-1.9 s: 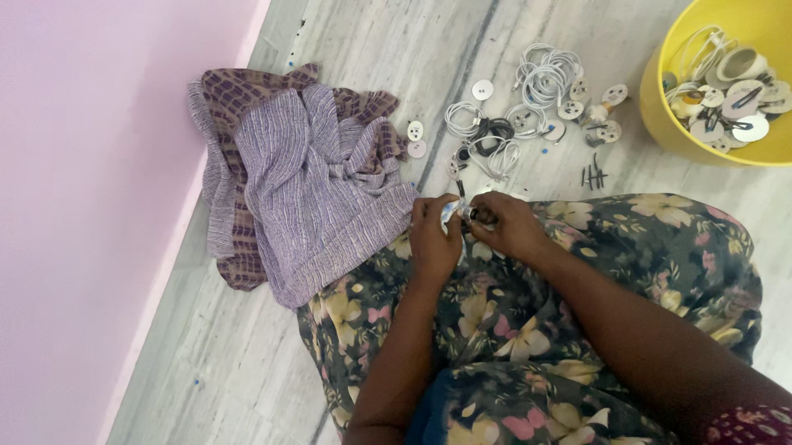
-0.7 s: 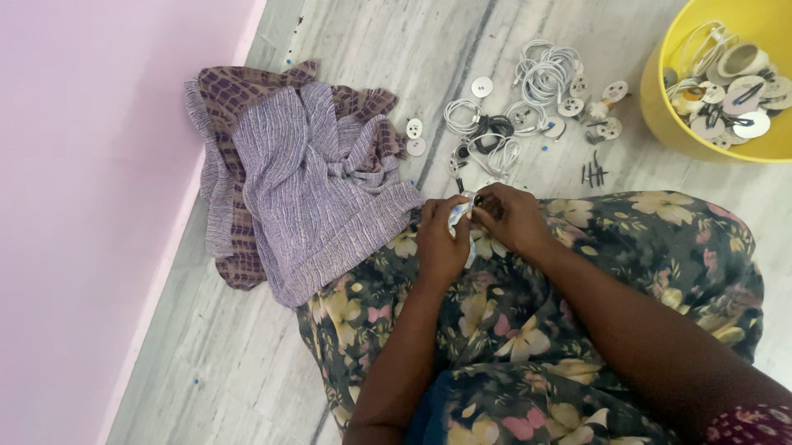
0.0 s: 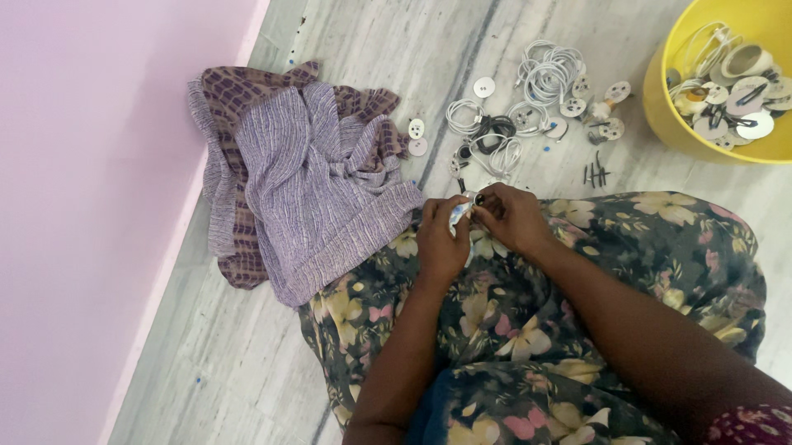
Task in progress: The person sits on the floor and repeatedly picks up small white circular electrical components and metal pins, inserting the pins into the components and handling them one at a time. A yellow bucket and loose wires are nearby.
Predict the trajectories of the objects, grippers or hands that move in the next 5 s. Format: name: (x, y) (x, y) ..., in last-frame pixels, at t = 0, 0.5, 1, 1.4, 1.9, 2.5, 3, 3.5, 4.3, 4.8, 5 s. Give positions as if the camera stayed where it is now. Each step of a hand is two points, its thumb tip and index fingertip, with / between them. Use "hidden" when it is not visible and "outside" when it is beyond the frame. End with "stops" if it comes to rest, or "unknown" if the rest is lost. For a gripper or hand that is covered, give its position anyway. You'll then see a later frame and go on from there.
small blue-and-white cloth: (459, 215) (437, 210) (434, 211) (430, 207) (440, 212) (457, 212) (458, 215) (451, 214) (453, 214) (463, 216) (449, 212)
dark bulb holder with metal collar: (479, 200) (665, 85) (750, 113) stops
dark bulb holder with metal collar: (489, 142) (489, 142) (489, 142) (488, 174) (494, 205) (485, 206) (484, 208) (478, 209) (482, 205) (485, 208) (478, 210)
left hand: (464, 216)/(463, 199) (444, 209)/(441, 193) (442, 210)/(438, 193) (437, 207)/(435, 191) (451, 208)/(447, 195) (468, 210)/(459, 196) (468, 214)/(461, 200) (463, 209)/(456, 198) (465, 211)/(458, 200) (474, 213)/(467, 200) (459, 206)/(453, 194)
right hand: (475, 211)/(481, 194) (637, 104)/(625, 100) (485, 183)/(480, 170) (476, 190)/(492, 171) (486, 215)/(486, 196) (479, 214)/(482, 191) (476, 217)/(478, 201) (473, 220)/(474, 201) (472, 213)/(479, 197) (474, 216)/(474, 195) (470, 221)/(475, 202)

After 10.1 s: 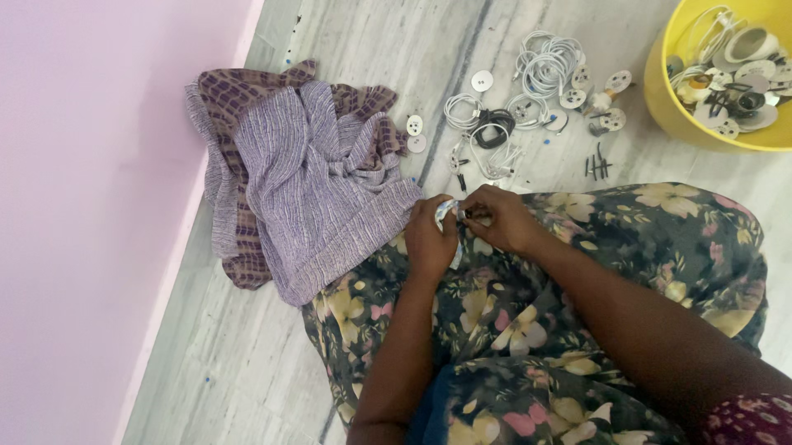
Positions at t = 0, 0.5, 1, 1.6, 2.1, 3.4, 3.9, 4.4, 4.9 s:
right hand: (467, 223)/(464, 207) (468, 215)/(467, 203) (471, 210)/(476, 195) (467, 218)/(469, 204) (468, 213)/(472, 198) (466, 222)/(465, 202) (468, 218)/(470, 200) stops

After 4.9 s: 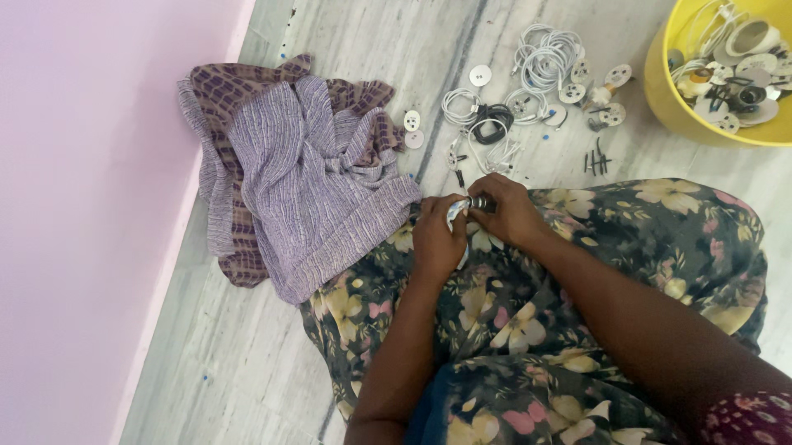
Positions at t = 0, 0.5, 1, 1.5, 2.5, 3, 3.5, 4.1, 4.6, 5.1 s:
small blue-and-white cloth: (455, 211) (457, 212) (459, 213) (459, 213) (456, 211) (442, 209) (437, 206) (437, 204) (437, 201) (446, 197)
dark bulb holder with metal collar: (479, 203) (480, 203) (481, 201) (483, 201) (500, 163) hidden hidden hidden hidden hidden
white disc socket with blue part: (554, 115) (554, 115) (554, 115) (554, 115) (554, 115) (554, 115) (559, 99) (531, 120) (482, 182) (463, 192)
left hand: (462, 212)/(461, 196) (464, 214)/(462, 197) (466, 212)/(464, 197) (465, 213)/(463, 198) (462, 210)/(460, 196) (453, 207)/(448, 195) (446, 206)/(441, 193) (447, 202)/(441, 189) (448, 197)/(441, 182) (450, 196)/(449, 181)
right hand: (470, 211)/(472, 194) (473, 213)/(472, 192) (474, 211)/(475, 191) (472, 209)/(475, 190) (490, 173)/(499, 153) (595, 101)/(634, 69) (556, 112)/(554, 93) (521, 127)/(529, 116) (495, 182)/(496, 178) (477, 194)/(478, 191)

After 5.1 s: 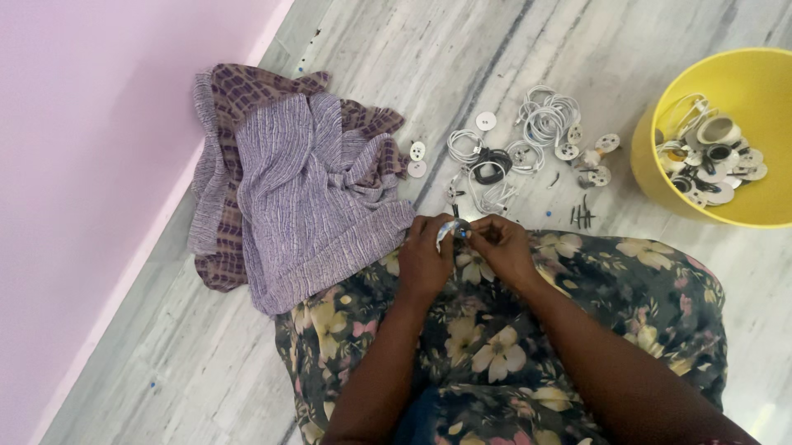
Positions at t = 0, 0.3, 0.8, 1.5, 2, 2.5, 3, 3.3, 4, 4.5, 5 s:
small blue-and-white cloth: (445, 232) (460, 237) (451, 235) (453, 237) (458, 239) (459, 237) (459, 239) (445, 235) (461, 239) stops
left hand: (449, 232)/(450, 218) (458, 244)/(465, 222) (452, 239)/(453, 222) (454, 245)/(453, 226) (459, 246)/(459, 228) (461, 243)/(460, 226) (462, 243)/(462, 227) (449, 236)/(446, 221) (462, 246)/(462, 228) stops
right hand: (470, 234)/(470, 232) (469, 236)/(469, 231) (468, 233)/(467, 216) (472, 228)/(470, 214) (468, 240)/(462, 229) stops

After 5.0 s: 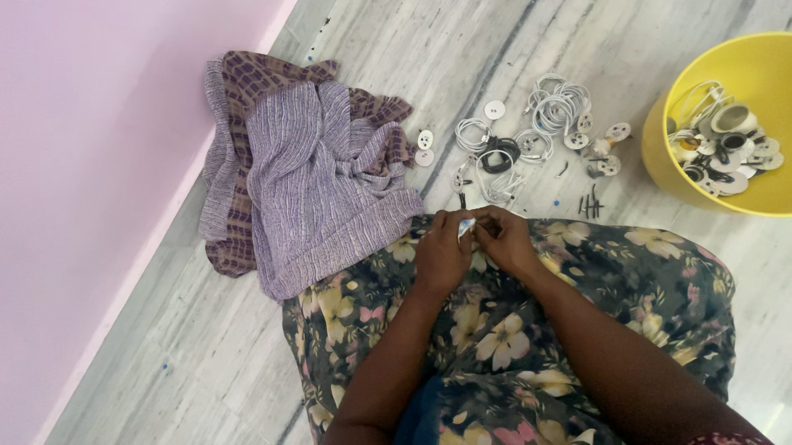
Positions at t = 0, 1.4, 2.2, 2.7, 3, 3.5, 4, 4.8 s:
small blue-and-white cloth: (465, 227) (465, 225) (462, 225) (464, 225) (448, 220) (449, 223) (450, 223) (432, 220)
white disc socket with blue part: (476, 222) (475, 221) (475, 218) (475, 218) (466, 216) (467, 214) (467, 214) (733, 133)
left hand: (468, 233)/(466, 215) (468, 228)/(468, 212) (465, 232)/(465, 214) (466, 229)/(465, 214) (450, 221)/(449, 208) (452, 226)/(451, 211) (455, 228)/(451, 212) (438, 222)/(433, 207)
right hand: (475, 227)/(470, 217) (475, 226)/(471, 213) (473, 225)/(469, 212) (474, 225)/(469, 210) (474, 224)/(468, 209) (474, 220)/(472, 206) (474, 221)/(470, 206) (651, 137)/(644, 128)

